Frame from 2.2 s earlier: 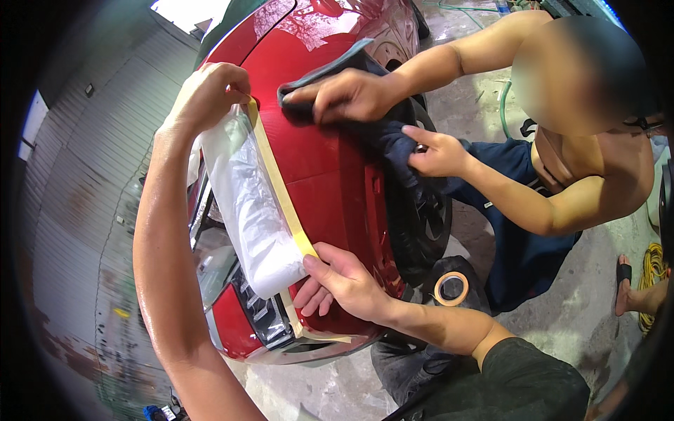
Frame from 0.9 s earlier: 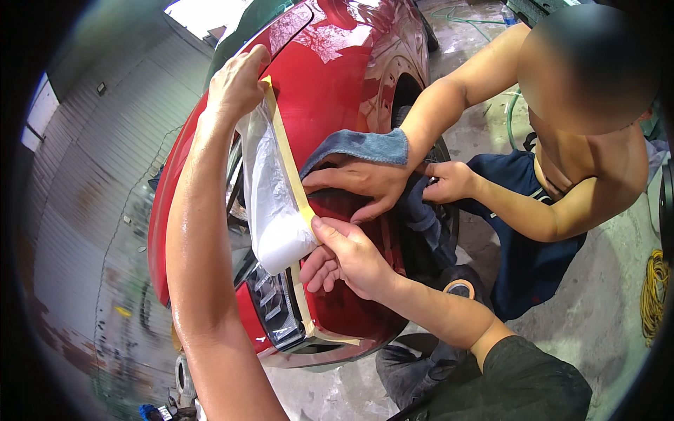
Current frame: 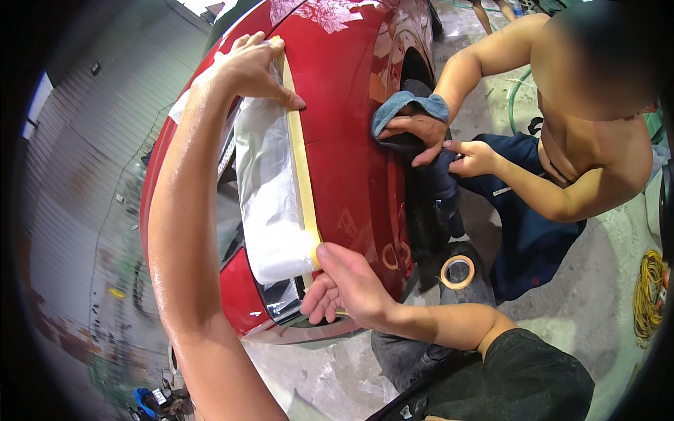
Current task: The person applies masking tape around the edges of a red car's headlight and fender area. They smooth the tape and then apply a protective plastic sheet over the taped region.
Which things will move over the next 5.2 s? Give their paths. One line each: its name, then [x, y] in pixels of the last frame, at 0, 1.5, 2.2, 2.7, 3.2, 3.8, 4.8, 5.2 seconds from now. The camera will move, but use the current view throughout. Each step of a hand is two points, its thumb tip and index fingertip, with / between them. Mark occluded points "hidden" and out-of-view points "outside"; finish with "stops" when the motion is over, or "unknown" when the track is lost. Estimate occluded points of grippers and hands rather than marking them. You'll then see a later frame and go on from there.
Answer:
white masking film roll with yellow edge: [284, 258] [318, 333] [335, 334] [322, 340] [325, 340] [324, 339] [336, 344] [335, 349]
translucent plastic sheet with yellow tape edge: [271, 158] [291, 205] [325, 207] [314, 210] [302, 220] [297, 232] [293, 220] [289, 219]
left hand: [292, 115]/[277, 43] [302, 235]/[237, 193] [359, 336]/[308, 312] [331, 346]/[297, 332] [311, 349]/[305, 325] [308, 346]/[305, 323] [321, 351]/[318, 323] [329, 356]/[308, 336]
right hand: [322, 243]/[302, 266] [337, 305]/[327, 331] [357, 296]/[340, 317] [347, 303]/[336, 332] [354, 256]/[339, 238] [339, 245]/[315, 235] [328, 198]/[311, 178] [322, 195]/[310, 180]

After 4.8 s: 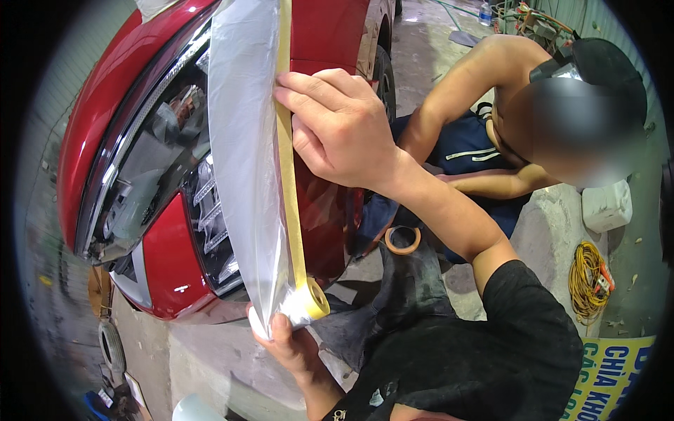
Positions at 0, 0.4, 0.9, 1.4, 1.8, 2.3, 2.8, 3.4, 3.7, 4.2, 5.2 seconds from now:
white masking film roll with yellow edge: [291, 310] [290, 316] [361, 320] [378, 321] [394, 305] [411, 275] [414, 265] [406, 275] [407, 275] [408, 277] [386, 296]
translucent plastic sheet with yellow tape edge: [251, 147] [245, 145] [326, 171] [336, 178] [334, 170] [334, 158] [334, 144] [324, 143] [324, 147] [322, 153] [337, 152]
left hand: [277, 319]/[265, 287] [287, 324]/[255, 304] [394, 316]/[338, 336] [417, 315]/[375, 333] [424, 300]/[406, 307] [440, 274]/[434, 264] [440, 302]/[420, 274] [243, 149]/[236, 150] [245, 141]/[234, 141] [247, 120]/[237, 125] [333, 289]/[330, 271]
right hand: [298, 123]/[283, 97] [290, 120]/[281, 99] [314, 126]/[296, 100] [320, 136]/[295, 109] [341, 154]/[315, 137] [420, 217]/[367, 212] [396, 222]/[361, 225] [391, 236]/[357, 233] [395, 233]/[355, 237] [391, 234]/[358, 240] [382, 263]/[346, 247]

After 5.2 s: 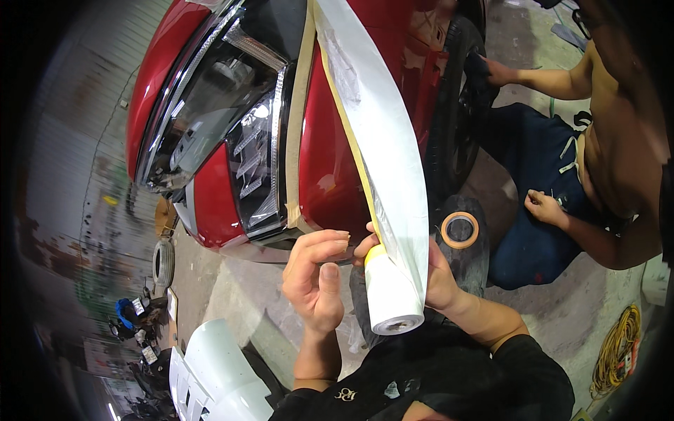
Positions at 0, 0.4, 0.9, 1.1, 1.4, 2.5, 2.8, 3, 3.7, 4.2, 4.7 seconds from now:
white masking film roll with yellow edge: [392, 290] [382, 294] [380, 294] [372, 292] [353, 293] [278, 262] [283, 260] [286, 261] [323, 280] [312, 278] [328, 277]
translucent plastic sheet with yellow tape edge: [379, 121] [374, 111] [377, 109] [373, 112] [374, 119] [291, 139] [291, 139] [296, 141] [351, 152] [346, 162] [363, 161]
left hand: [332, 263]/[343, 244] [323, 280]/[340, 254] [328, 309]/[350, 271] [336, 339]/[347, 277] [399, 318]/[315, 281] [242, 269]/[254, 237] [250, 266]/[260, 236] [257, 266]/[267, 237] [351, 274]/[305, 274] [338, 275]/[296, 271] [347, 274]/[313, 274]
right hand: [398, 254]/[371, 224] [387, 274]/[368, 224] [383, 262]/[367, 228] [377, 264]/[359, 230] [372, 275]/[348, 245] [340, 96]/[316, 99] [336, 111]/[315, 112] [338, 115]/[319, 115] [365, 131]/[354, 122] [374, 141]/[368, 136] [382, 178]/[361, 163]

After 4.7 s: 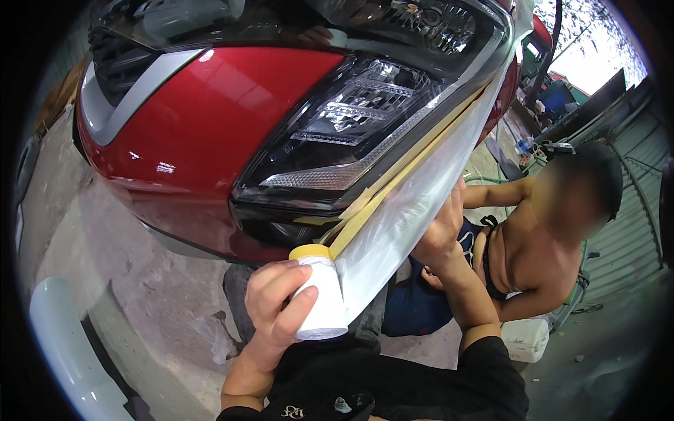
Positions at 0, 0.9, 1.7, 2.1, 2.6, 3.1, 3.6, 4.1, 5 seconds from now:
white masking film roll with yellow edge: [317, 293] [327, 275] [281, 277] [294, 258] [281, 261] [278, 288] [295, 286] [299, 296] [292, 278]
translucent plastic sheet with yellow tape edge: [416, 189] [415, 183] [370, 167] [362, 90] [356, 47] [366, 55] [378, 53] [384, 52] [366, 46]
left hand: [329, 292]/[315, 288] [335, 277]/[327, 269] [364, 295]/[377, 234] [321, 224]/[362, 172] [282, 221]/[324, 199] [293, 199]/[306, 197] [281, 208]/[323, 203] [280, 218]/[325, 204] [293, 205]/[312, 205]
right hand: [391, 206]/[393, 185] [347, 268]/[352, 246] [305, 268]/[311, 233] [292, 254]/[294, 247] [272, 275]/[263, 268] [264, 312]/[277, 288] [273, 303]/[297, 276] [269, 301]/[307, 253] [272, 283]/[304, 266]

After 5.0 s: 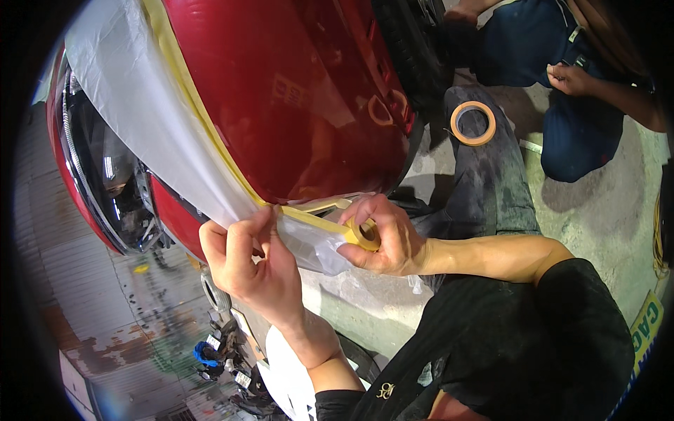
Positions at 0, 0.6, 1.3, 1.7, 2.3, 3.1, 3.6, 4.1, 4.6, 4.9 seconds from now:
white masking film roll with yellow edge: [352, 240] [342, 302] [338, 270] [355, 240] [363, 227] [381, 216] [388, 209] [394, 204] [402, 211] [405, 211]
translucent plastic sheet with yellow tape edge: [153, 116] [187, 156] [251, 147] [256, 138] [238, 145] [202, 150] [180, 140] [162, 136] [158, 134] [157, 132]
left hand: [271, 215]/[266, 214] [270, 221]/[262, 210] [281, 203]/[272, 198] [295, 207]/[279, 205] [359, 193]/[302, 171] [374, 193]/[343, 183] [380, 193]/[353, 186] [385, 190]/[351, 191] [386, 190]/[358, 184] [378, 202]/[344, 203]
right hand: [340, 255]/[354, 223] [346, 330]/[348, 305] [373, 231]/[378, 233] [371, 192]/[379, 209] [373, 198]/[376, 209] [383, 192]/[390, 210] [390, 201]/[389, 198] [391, 194]/[395, 204] [393, 212]/[397, 214] [397, 216]/[404, 213]

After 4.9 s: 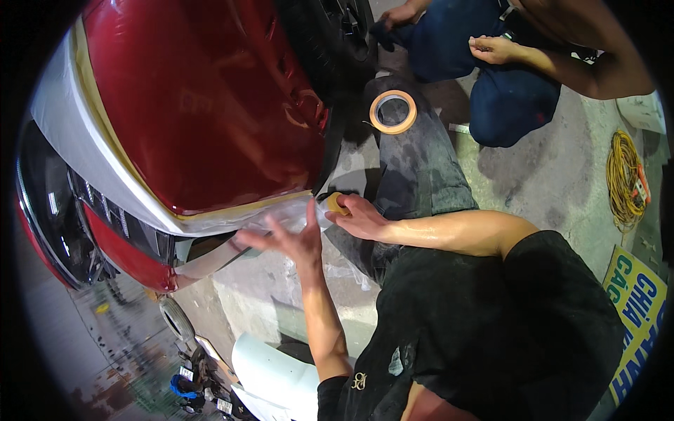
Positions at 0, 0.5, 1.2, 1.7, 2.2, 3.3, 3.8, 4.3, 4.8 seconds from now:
white masking film roll with yellow edge: [331, 207] [342, 196] [345, 198] [350, 251] [492, 182] [499, 199] stops
orange masking tape roll: [393, 112] [393, 112] [393, 112] [393, 112] [393, 112] [397, 108] [372, 129] hidden hidden
translucent plastic sheet with yellow tape edge: [90, 158] [100, 153] [127, 107] [134, 140] [124, 185] [136, 141] [90, 66] [152, 27] [166, 2]
left hand: [305, 203]/[266, 208] [326, 207]/[328, 180] [333, 203]/[329, 189] [326, 205]/[326, 193] [236, 212]/[198, 226] [214, 204]/[178, 218] [127, 149]/[113, 154] [189, 91]/[170, 89] [192, 99]/[146, 76]
right hand: [327, 215]/[334, 211] [339, 201]/[344, 193] [344, 197]/[353, 194] [362, 247]/[356, 233] [486, 189]/[492, 182] [409, 132]/[395, 119] [331, 107]/[349, 78] unknown

